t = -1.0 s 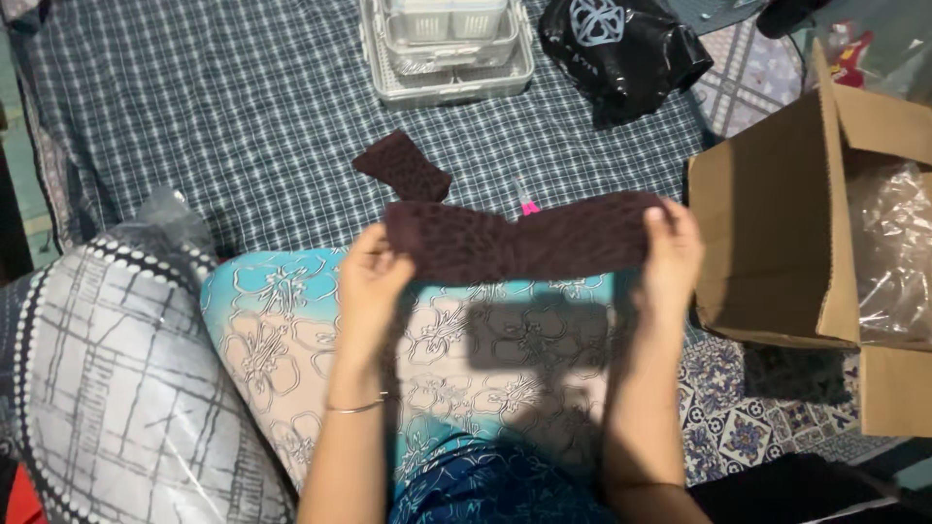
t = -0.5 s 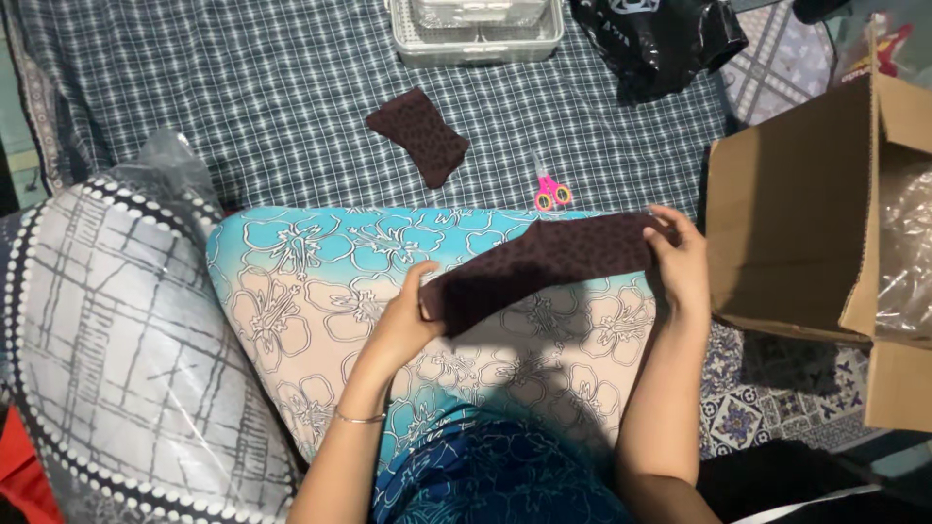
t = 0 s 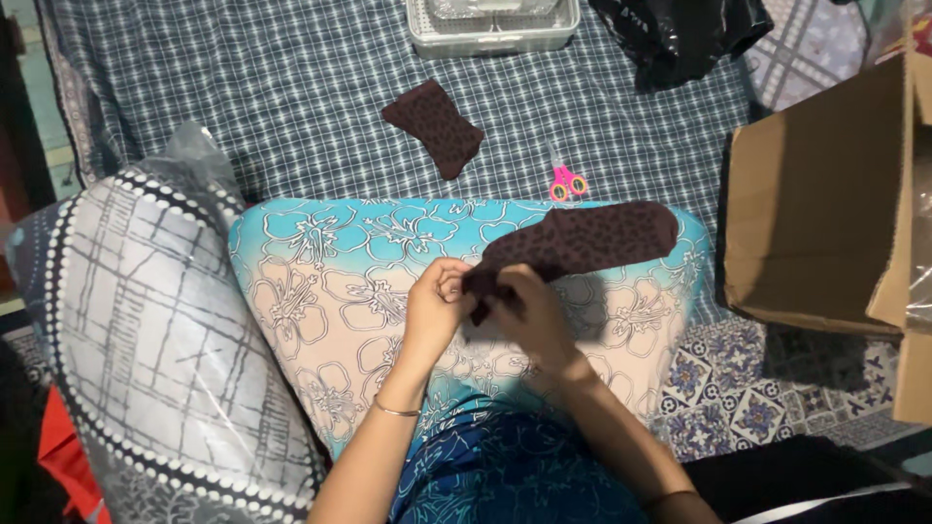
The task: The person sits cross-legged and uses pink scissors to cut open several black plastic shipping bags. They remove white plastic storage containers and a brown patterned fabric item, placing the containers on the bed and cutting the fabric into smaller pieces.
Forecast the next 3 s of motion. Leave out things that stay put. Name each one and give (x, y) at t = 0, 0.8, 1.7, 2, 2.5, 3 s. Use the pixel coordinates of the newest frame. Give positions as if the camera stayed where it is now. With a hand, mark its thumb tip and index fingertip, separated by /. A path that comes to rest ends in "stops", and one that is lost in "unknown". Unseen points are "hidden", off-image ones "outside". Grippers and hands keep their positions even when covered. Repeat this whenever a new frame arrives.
brown leopard-print sock: (565, 245) (533, 255) (509, 248) (523, 233) (527, 230) (532, 228)
left hand: (473, 301)/(468, 271) (416, 263)/(417, 230) (563, 275)/(553, 252) (547, 293)/(555, 261) (542, 307)/(525, 266) (543, 315)/(539, 285)
right hand: (490, 302)/(496, 279) (624, 258)/(642, 250) (601, 248)/(600, 226) (594, 292)/(588, 236) (570, 317)/(565, 286) (567, 277)/(578, 262)

